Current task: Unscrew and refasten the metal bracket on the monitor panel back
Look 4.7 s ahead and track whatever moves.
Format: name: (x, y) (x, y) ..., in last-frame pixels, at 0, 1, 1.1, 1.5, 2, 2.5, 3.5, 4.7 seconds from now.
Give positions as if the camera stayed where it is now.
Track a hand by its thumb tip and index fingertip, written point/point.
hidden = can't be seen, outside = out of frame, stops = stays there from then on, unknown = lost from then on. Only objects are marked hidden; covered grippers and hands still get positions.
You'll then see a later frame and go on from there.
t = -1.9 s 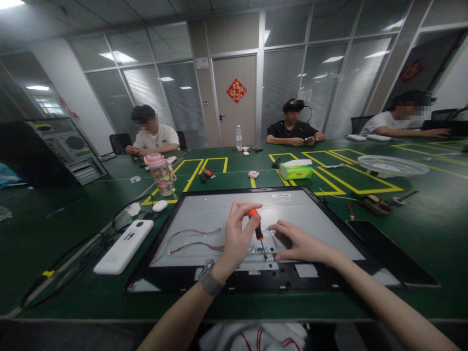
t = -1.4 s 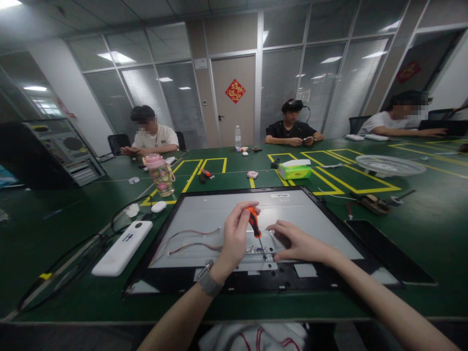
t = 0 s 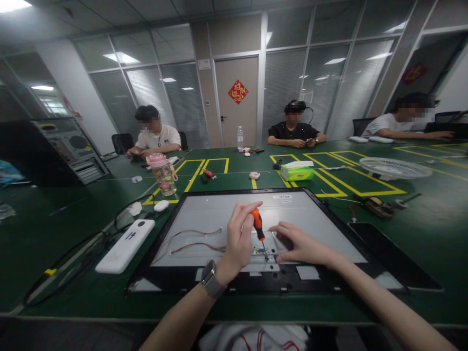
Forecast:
left hand: (252, 213)/(262, 205) (253, 210)/(257, 203) (248, 209)/(256, 198) (249, 209)/(256, 198) (261, 217)/(262, 205) (253, 214)/(260, 205) (255, 212)/(260, 203) (255, 212)/(261, 206)

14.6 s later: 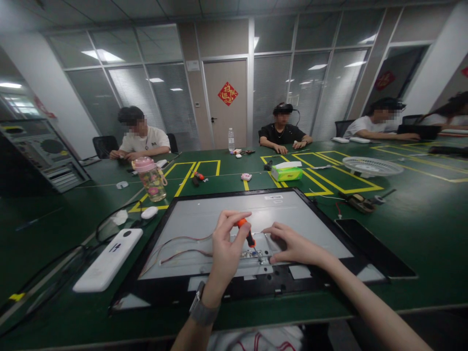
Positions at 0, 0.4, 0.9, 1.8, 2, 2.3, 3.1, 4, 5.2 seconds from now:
left hand: (245, 222)/(251, 214) (242, 219)/(250, 212) (237, 216)/(245, 208) (244, 218)/(246, 209) (239, 216)/(245, 206) stops

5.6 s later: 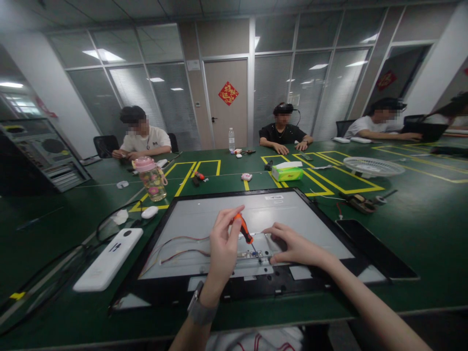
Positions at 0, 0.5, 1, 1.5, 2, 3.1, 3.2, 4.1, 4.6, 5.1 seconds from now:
orange and black screwdriver: (247, 236) (244, 237) (245, 235) (245, 235) (252, 242) (261, 260) (257, 252) (214, 237) stops
left hand: (239, 218)/(245, 210) (240, 219)/(243, 214) (241, 218)/(241, 210) (238, 219)/(244, 214) (252, 226)/(253, 224) (250, 263)/(254, 262) (248, 256)/(252, 255) (208, 233)/(203, 235) stops
right hand: (270, 264)/(262, 236) (270, 263)/(262, 236) (270, 264)/(262, 236) (270, 263)/(262, 236) (271, 262)/(262, 236) (275, 255)/(281, 257) (276, 242)/(281, 251) (260, 262)/(256, 265) (267, 252)/(264, 255) (263, 265)/(260, 269)

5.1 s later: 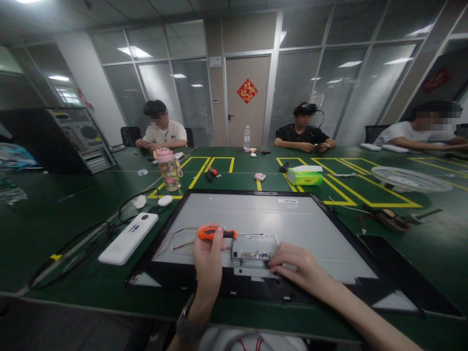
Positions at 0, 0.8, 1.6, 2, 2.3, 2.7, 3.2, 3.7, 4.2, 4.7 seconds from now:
orange and black screwdriver: (227, 234) (226, 234) (227, 235) (226, 234) (212, 228) (193, 233) (190, 235) stops
metal mounting bracket: (256, 254) (256, 254) (256, 254) (256, 254) (256, 254) (256, 254) (255, 254) (256, 244) (257, 241) (258, 253)
left hand: (219, 226)/(216, 229) (219, 226)/(215, 229) (219, 227)/(217, 231) (219, 227)/(216, 230) (216, 231)/(215, 226) (192, 237)/(192, 235) (232, 262)/(242, 237) (235, 250)/(244, 231) (238, 248)/(244, 225) (232, 260)/(238, 239)
right hand: (272, 267)/(269, 271) (276, 265)/(271, 270) (274, 266)/(271, 270) (277, 266)/(273, 270) (289, 250)/(282, 251) (282, 256)/(273, 233) (280, 266)/(267, 233) (280, 251)/(274, 232) (277, 248)/(272, 230) (282, 262)/(285, 245)

